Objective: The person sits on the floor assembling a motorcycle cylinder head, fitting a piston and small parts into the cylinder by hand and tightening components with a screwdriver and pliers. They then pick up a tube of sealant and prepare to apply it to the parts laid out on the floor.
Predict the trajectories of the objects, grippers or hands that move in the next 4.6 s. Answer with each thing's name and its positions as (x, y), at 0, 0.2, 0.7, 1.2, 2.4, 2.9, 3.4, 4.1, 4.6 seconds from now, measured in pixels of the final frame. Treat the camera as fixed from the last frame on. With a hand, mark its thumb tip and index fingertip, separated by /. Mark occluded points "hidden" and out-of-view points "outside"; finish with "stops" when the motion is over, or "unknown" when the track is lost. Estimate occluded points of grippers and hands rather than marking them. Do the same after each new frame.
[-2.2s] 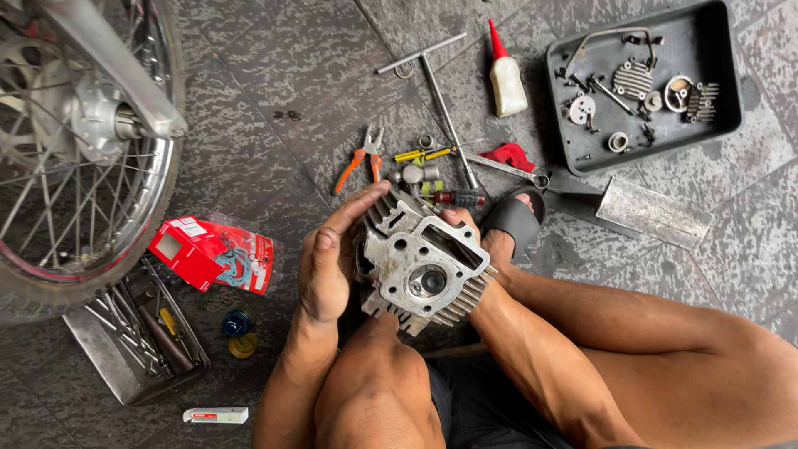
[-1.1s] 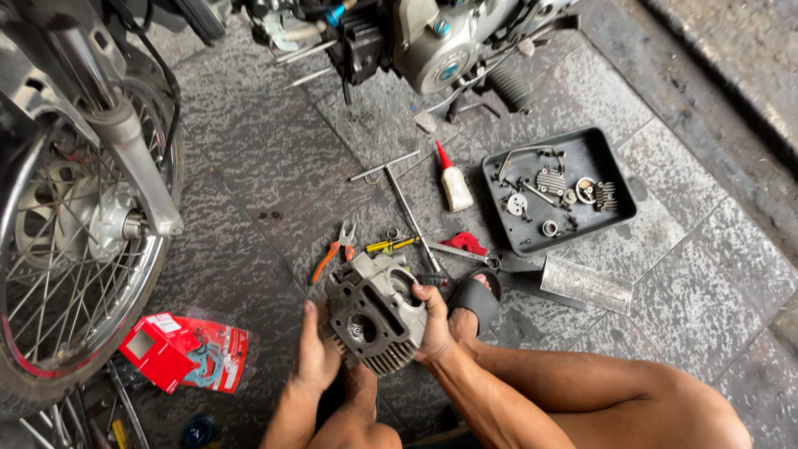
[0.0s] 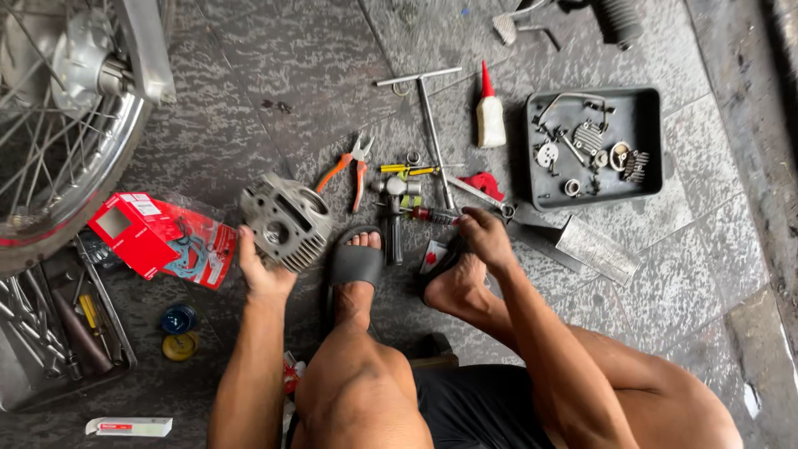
silver finned cylinder head: (286, 222) (267, 207) (263, 173) (251, 178) (214, 179) stops
small white packet with two red seals: (434, 257) (434, 257) (427, 244) (419, 231) hidden hidden (335, 199) stops
red cardboard parts box: (133, 232) (133, 232) (133, 232) (133, 232) (133, 232) (133, 232) (133, 232) (113, 227) (157, 240)
left hand: (228, 204)/(269, 176) (217, 178)/(237, 162) (216, 128)/(222, 123) (201, 121)/(226, 150) (225, 257)/(224, 256) unknown
right hand: (448, 201)/(446, 192) (432, 223)/(439, 205) (418, 252)/(426, 232) (390, 207)/(414, 198) unknown

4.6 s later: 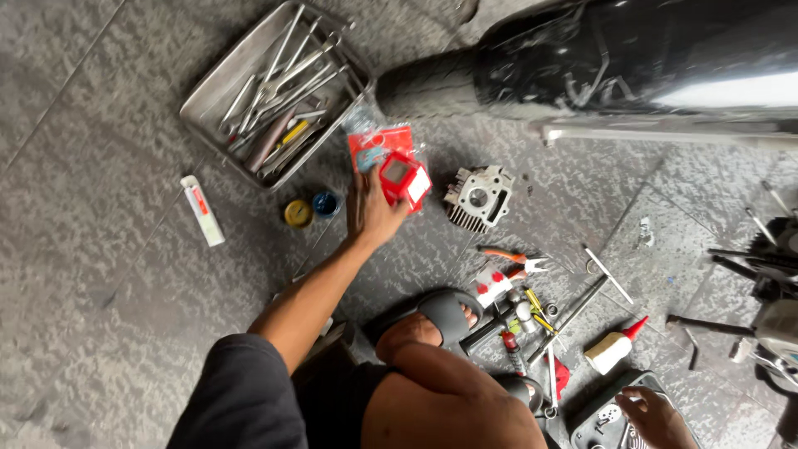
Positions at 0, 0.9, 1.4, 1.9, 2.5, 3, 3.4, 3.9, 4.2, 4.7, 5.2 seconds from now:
red cardboard parts box: (404, 181) (254, 297) (221, 304) stops
round yellow tin lid: (298, 213) (298, 213) (306, 204) (314, 194) (328, 202) stops
crumpled clear plastic bag: (362, 117) (362, 117) (362, 117) (362, 117) (362, 117) (355, 116) (348, 168) (211, 257) (232, 262) stops
slim white sealant tube pack with red label: (202, 210) (202, 210) (202, 210) (202, 210) (202, 210) (202, 210) (202, 210) (202, 210) (198, 207) (184, 203) (301, 234)
left hand: (419, 183)/(377, 133) (267, 284)/(232, 262) (328, 224)/(313, 174) (341, 169)/(304, 161) (356, 202)/(341, 183) (400, 130)/(379, 78) (377, 168)/(352, 122) (242, 242)/(196, 225) (236, 202)/(169, 188) (204, 199)/(182, 186) (341, 231)/(317, 220)
right hand: (602, 381)/(609, 373) (588, 393)/(594, 372) (602, 397)/(610, 378) (591, 390)/(600, 372) (592, 397)/(599, 378) (597, 411)/(605, 394) (589, 407)/(595, 387) (579, 399)/(589, 384) (592, 405)/(604, 394) (591, 407)/(606, 398) (586, 409)/(592, 387)

